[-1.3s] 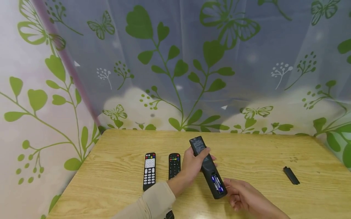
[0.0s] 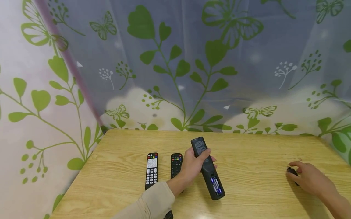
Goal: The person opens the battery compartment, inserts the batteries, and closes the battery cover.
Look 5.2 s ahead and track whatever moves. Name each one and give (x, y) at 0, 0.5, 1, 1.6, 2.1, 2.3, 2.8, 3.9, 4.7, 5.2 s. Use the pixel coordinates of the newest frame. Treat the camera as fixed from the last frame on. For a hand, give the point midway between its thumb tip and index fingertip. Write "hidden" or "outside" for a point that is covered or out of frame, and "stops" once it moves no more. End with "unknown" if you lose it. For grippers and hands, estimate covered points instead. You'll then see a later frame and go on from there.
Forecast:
black battery cover: (293, 175) (293, 176) (272, 171) (238, 173) (219, 181) (219, 182) (218, 185) (218, 187) (220, 188) (219, 182)
right hand: (281, 166) (280, 166) (262, 161) (231, 164) (214, 174) (214, 175) (214, 179) (215, 174) (216, 179) (214, 171)

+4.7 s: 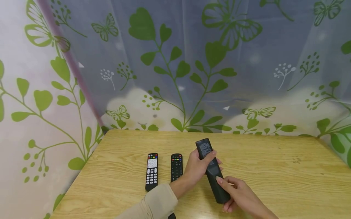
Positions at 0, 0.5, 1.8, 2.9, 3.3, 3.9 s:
left hand: (213, 149) (209, 145) (206, 145) (200, 156) (201, 162) unknown
right hand: (216, 179) (214, 171) stops

